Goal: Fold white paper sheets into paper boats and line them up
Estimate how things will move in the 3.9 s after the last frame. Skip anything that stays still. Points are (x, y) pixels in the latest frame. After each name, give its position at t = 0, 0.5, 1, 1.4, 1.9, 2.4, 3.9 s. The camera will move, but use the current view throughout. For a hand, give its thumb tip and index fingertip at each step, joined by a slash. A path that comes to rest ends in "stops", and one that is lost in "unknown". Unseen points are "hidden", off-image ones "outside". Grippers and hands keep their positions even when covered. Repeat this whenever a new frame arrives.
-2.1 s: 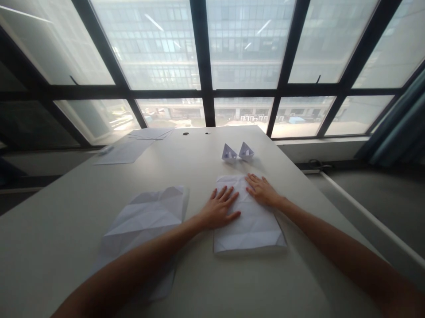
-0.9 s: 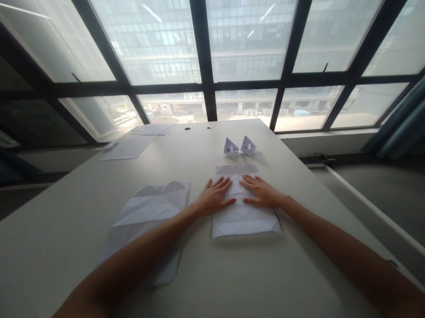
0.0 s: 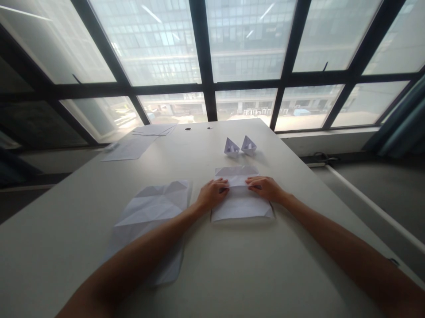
white paper sheet for folding: (240, 193) (242, 192) (237, 179) (239, 184) (241, 191) (243, 192) (245, 188)
left hand: (228, 190)/(231, 186) (228, 181)/(227, 179) (221, 173)/(222, 177) (220, 179)/(217, 165) (238, 199)/(239, 182) (239, 202)/(240, 183) (235, 198)/(235, 185)
right hand: (250, 188)/(245, 187) (253, 179)/(253, 181) (254, 173)/(259, 159) (253, 179)/(257, 164) (246, 186)/(242, 172) (246, 188)/(247, 176) (264, 164)/(257, 166)

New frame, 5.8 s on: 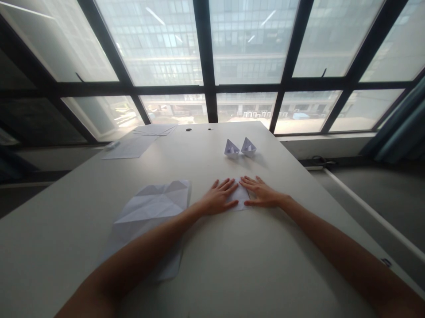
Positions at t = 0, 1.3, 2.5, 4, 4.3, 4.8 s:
left hand: (238, 203)/(239, 183) (230, 190)/(229, 178) (236, 189)/(240, 181) (230, 196)/(238, 187) (230, 195)/(237, 185) (233, 193)/(237, 186)
right hand: (245, 203)/(238, 181) (244, 198)/(238, 183) (249, 180)/(251, 186) (251, 185)/(251, 184) (245, 186)/(243, 189) (242, 195)/(238, 195)

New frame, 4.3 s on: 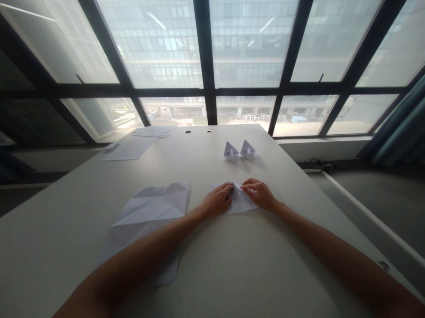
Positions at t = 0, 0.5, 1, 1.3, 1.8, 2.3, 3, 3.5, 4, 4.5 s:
left hand: (229, 198)/(236, 188) (232, 195)/(236, 189) (236, 202)/(237, 186) (236, 202)/(236, 186) (237, 201)/(236, 183) (225, 189)/(222, 176) (235, 199)/(239, 197) (235, 201)/(241, 199) (239, 206)/(245, 206) (238, 203)/(246, 197)
right hand: (244, 188)/(242, 192) (241, 198)/(237, 197) (247, 177)/(245, 189) (241, 186)/(246, 200) (241, 195)/(237, 194) (244, 194)/(238, 192) (244, 193)/(238, 191) (245, 193)/(235, 190) (244, 191)/(240, 186) (243, 193)/(237, 191)

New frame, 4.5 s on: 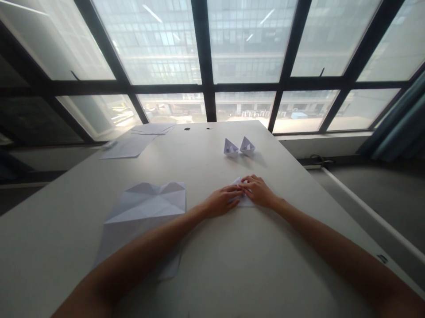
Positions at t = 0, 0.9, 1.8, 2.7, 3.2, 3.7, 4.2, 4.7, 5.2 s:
white paper sheet for folding: (242, 194) (239, 193) (236, 186) stops
left hand: (238, 200)/(246, 193) (231, 193)/(241, 188) (237, 198)/(236, 186) (231, 187)/(231, 190) (226, 183)/(231, 179) (221, 186)/(227, 185) (225, 189)/(235, 187) (231, 190)/(238, 183) (231, 192)/(236, 183)
right hand: (243, 189)/(237, 187) (241, 191)/(240, 187) (242, 198)/(239, 190) (249, 188)/(247, 189) (252, 180)/(248, 179) (254, 181)/(253, 182) (247, 183)/(243, 184) (236, 185)/(234, 183) (244, 191)/(240, 184)

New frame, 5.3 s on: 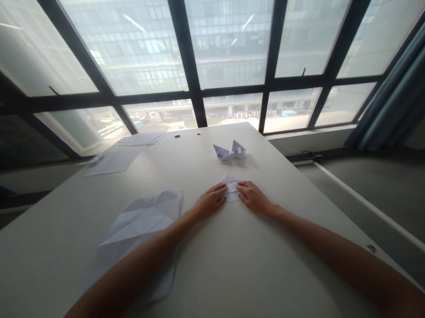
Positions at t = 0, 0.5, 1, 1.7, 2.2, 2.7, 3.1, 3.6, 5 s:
left hand: (225, 198)/(229, 187) (224, 199)/(229, 189) (225, 201)/(227, 188) (224, 200)/(227, 187) (223, 201)/(226, 186) (217, 188)/(223, 185) (212, 193)/(224, 187) (231, 207)/(233, 189) (223, 198)/(221, 189)
right hand: (240, 195)/(235, 188) (241, 197)/(237, 187) (241, 197)/(238, 185) (243, 196)/(239, 185) (243, 198)/(240, 187) (245, 187)/(240, 187) (254, 186)/(245, 184) (249, 192)/(242, 182) (246, 192)/(241, 182)

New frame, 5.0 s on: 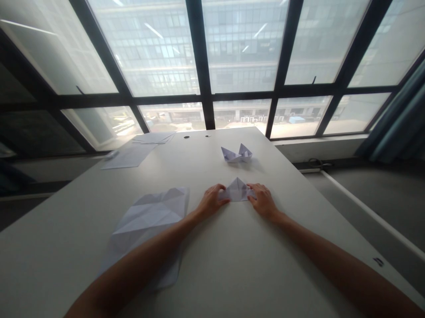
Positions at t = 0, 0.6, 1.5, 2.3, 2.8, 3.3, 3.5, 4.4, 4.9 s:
white paper sheet for folding: (238, 191) (236, 181) (250, 181) (249, 181) (251, 183) (250, 183) (250, 182) (246, 183) (246, 187)
left hand: (228, 199)/(226, 190) (224, 187)/(221, 182) (229, 190)/(226, 191) (230, 190)/(230, 185) (231, 191)/(230, 189) (229, 188)/(229, 185) (230, 188)/(230, 190) (233, 192)/(233, 195) (233, 194)/(231, 196)
right hand: (251, 195)/(247, 185) (249, 187)/(256, 175) (249, 187)/(252, 183) (250, 187)/(252, 183) (247, 190)/(249, 185) (247, 189)/(249, 187) (247, 189)/(250, 187) (261, 182)/(256, 184) (268, 189)/(268, 185)

